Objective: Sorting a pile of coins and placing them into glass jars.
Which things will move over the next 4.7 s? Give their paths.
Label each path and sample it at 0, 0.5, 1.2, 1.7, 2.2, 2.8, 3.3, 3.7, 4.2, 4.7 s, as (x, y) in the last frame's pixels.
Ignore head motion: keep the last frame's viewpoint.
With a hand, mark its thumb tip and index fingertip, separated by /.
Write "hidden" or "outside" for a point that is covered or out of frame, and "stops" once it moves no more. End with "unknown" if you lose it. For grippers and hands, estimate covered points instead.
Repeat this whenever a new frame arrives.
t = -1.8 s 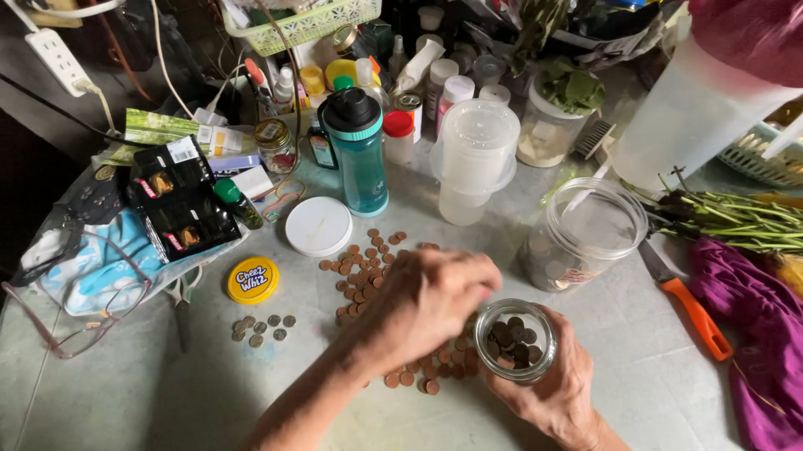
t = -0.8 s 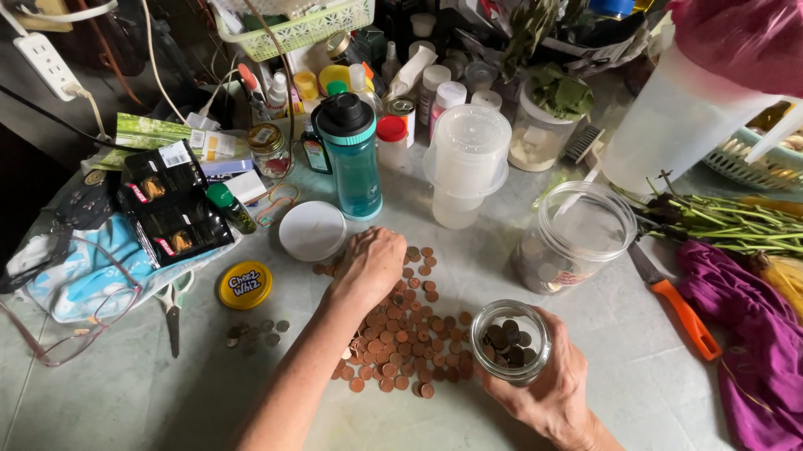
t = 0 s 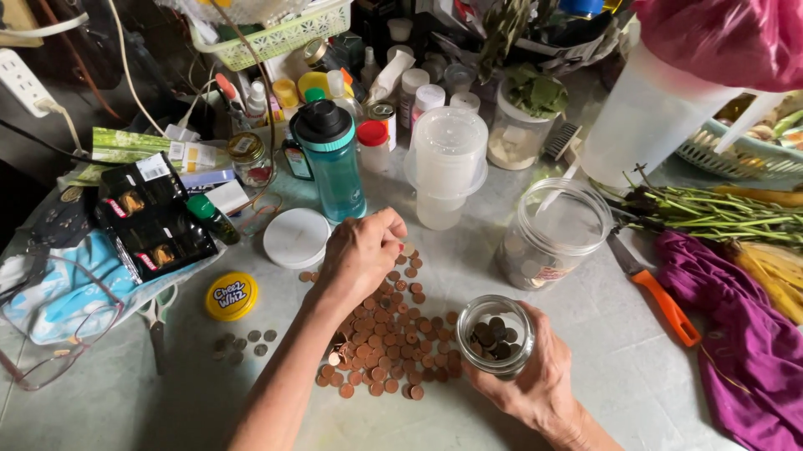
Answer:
small glass jar with coins: (494, 338) (496, 336) (494, 335) (494, 335) (497, 335) (496, 334) (529, 351) (543, 379) (537, 388) (530, 394)
left hand: (394, 239)/(397, 232) (404, 250)/(409, 242) (412, 254)/(421, 247) (427, 251)/(424, 248) (427, 255)/(423, 263) (453, 274)/(458, 280) (381, 257)/(389, 261) (361, 260)/(361, 268) (394, 295)/(398, 309) (377, 295)/(359, 295)
right hand: (468, 364)/(507, 302) (471, 365)/(498, 310) (470, 365)/(506, 302) (471, 365)/(508, 302) (472, 362)/(511, 300) (474, 361)/(509, 299) (487, 369)/(508, 347) (500, 408)/(531, 331) (493, 416)/(540, 334) (485, 395)/(486, 415)

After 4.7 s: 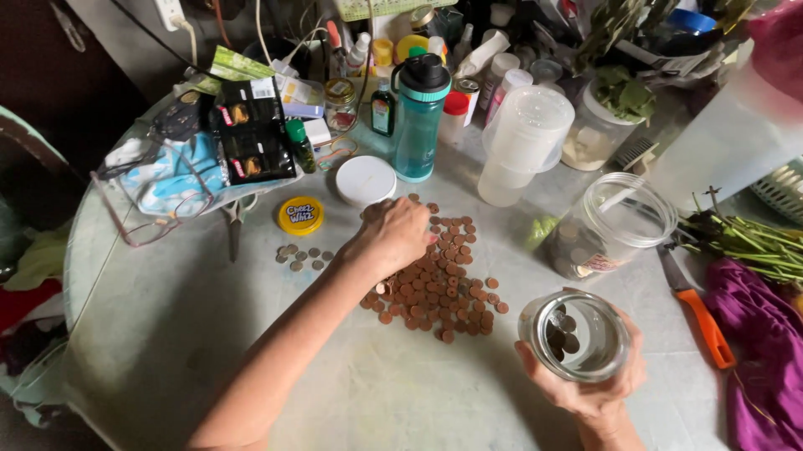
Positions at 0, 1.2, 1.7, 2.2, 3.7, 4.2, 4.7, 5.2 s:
small glass jar with coins: (572, 335) (636, 290) (652, 293) (657, 288) stops
left hand: (431, 236)/(414, 234) (440, 320)/(445, 265) (428, 261)/(430, 250) (392, 256)/(393, 224) (384, 235)/(384, 240) (388, 224)/(390, 230) (393, 248)/(398, 239) (387, 242)/(385, 237)
right hand: (524, 333)/(530, 340) (593, 294)/(667, 278) (611, 291)/(684, 278) (618, 286)/(698, 284) (619, 285)/(700, 283) (623, 280)/(705, 278) (624, 287)/(705, 280) (621, 287)/(697, 283)

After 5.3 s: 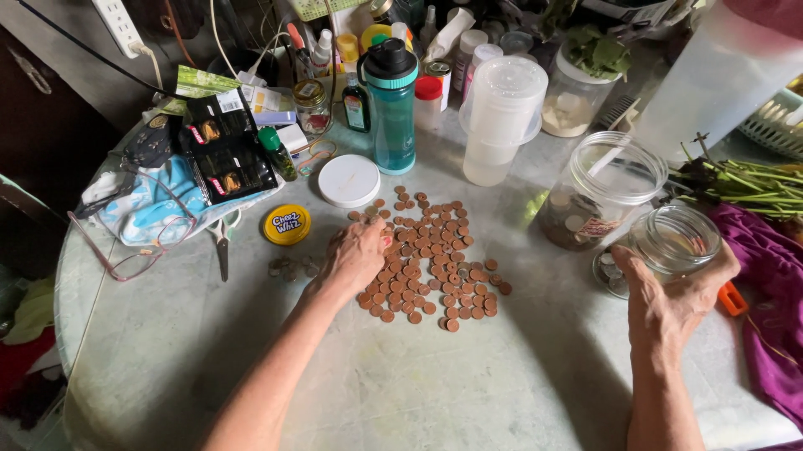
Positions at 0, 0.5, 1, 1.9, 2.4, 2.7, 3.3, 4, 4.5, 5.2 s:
left hand: (374, 240)/(376, 240) (395, 239)/(390, 238) (401, 208)/(416, 198) (414, 200)/(416, 196) (420, 189)/(421, 182) (418, 182)/(419, 174) (420, 180)/(424, 175) (435, 247)/(449, 240) (425, 249)/(441, 241) (452, 207)/(456, 205)
right hand: (618, 251)/(708, 232) (563, 262)/(636, 230) (454, 257)/(471, 218) (462, 258)/(464, 228) (462, 256)/(466, 226) (465, 252)/(468, 225) (466, 255)/(468, 227) (477, 244)/(480, 220) (494, 232)/(502, 206) (482, 235)/(490, 206)

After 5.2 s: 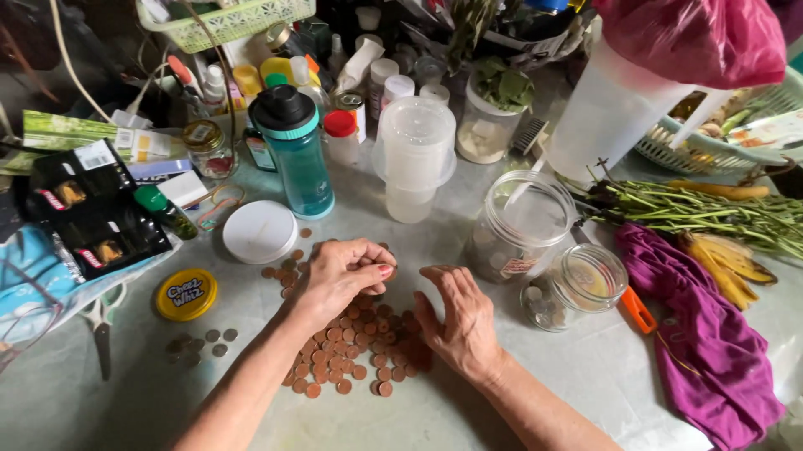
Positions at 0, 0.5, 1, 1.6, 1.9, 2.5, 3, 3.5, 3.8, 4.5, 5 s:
small glass jar with coins: (573, 288) (573, 288) (573, 288) (568, 288) (535, 308) (462, 282) (465, 282) (461, 283) (453, 289) (482, 298) (502, 303)
left hand: (386, 268)/(391, 264) (397, 276)/(397, 278) (380, 279)/(386, 280) (359, 286)/(367, 284) (360, 295)/(371, 287) (368, 291)/(370, 289) (358, 287)/(366, 278) (348, 283)/(361, 278) (238, 279)/(242, 288) (301, 284)/(299, 303) (393, 332)/(389, 328)
right hand: (420, 298)/(425, 270) (429, 295)/(434, 270) (569, 252)/(633, 234) (576, 325)/(585, 269) (539, 353)/(536, 274) (446, 325)/(462, 249) (452, 325)/(453, 268) (451, 328)/(451, 267) (447, 336)/(447, 266) (476, 352)/(475, 275) (513, 352)/(501, 279)

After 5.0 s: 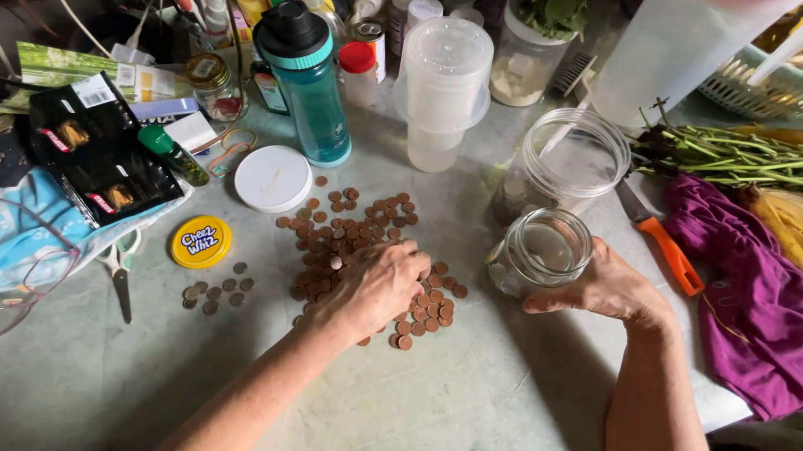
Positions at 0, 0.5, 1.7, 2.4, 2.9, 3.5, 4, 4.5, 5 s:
small glass jar with coins: (540, 254) (524, 250) (515, 244) (518, 244) (511, 247) (510, 245) (515, 247) (510, 246) (507, 243)
left hand: (417, 282)/(413, 278) (413, 279)/(419, 279) (263, 229)/(271, 231) (280, 220)/(292, 235) (371, 263)/(392, 257) (387, 269)/(389, 265) (382, 273)/(384, 266) (407, 281)/(415, 272) (407, 263)/(407, 258)
right hand: (547, 307)/(538, 230) (516, 304)/(515, 231) (504, 299)/(504, 221) (503, 298)/(502, 228) (500, 302)/(499, 226) (501, 299)/(498, 228) (504, 303)/(500, 235) (503, 299)/(500, 231) (499, 297)/(496, 224)

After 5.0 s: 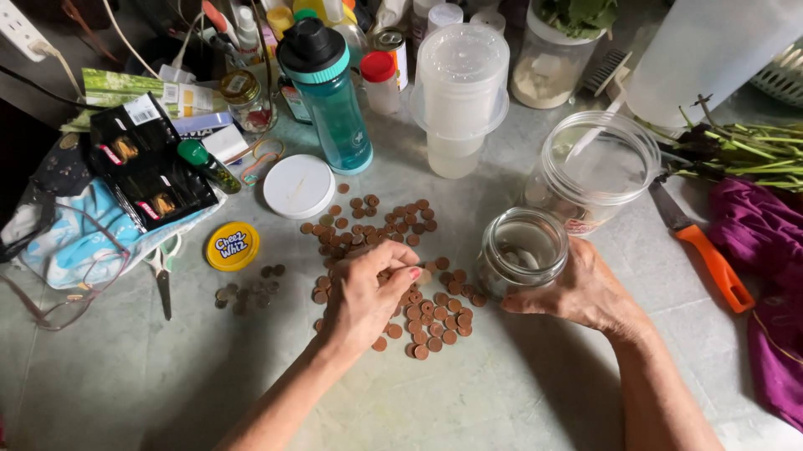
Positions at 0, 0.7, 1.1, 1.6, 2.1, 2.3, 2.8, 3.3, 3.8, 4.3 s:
small glass jar with coins: (521, 253) (487, 273) (491, 274) (573, 239) (523, 243) stops
pile of copper coins: (395, 276) (395, 276) (395, 276) (390, 269) (393, 273) (393, 273) (393, 273) (393, 273) (370, 267) (373, 278)
single brass-colored coin: (424, 276) (440, 278) hidden hidden hidden hidden hidden hidden hidden hidden
left hand: (416, 271)/(416, 266) (420, 275)/(421, 269) (442, 283)/(454, 259) (398, 300)/(432, 277) (399, 271)/(405, 262) (407, 275)/(408, 268) (391, 279)/(384, 275) (367, 264)/(372, 263) (451, 330)/(466, 296) (438, 337)/(455, 299)
right hand: (509, 310)/(509, 233) (493, 321)/(499, 235) (497, 319)/(506, 239) (539, 295)/(559, 220) (505, 295)/(514, 219) (505, 297)/(512, 219) (503, 297)/(509, 220) (498, 294)/(505, 227) (498, 292)/(503, 226) (503, 297)/(506, 234)

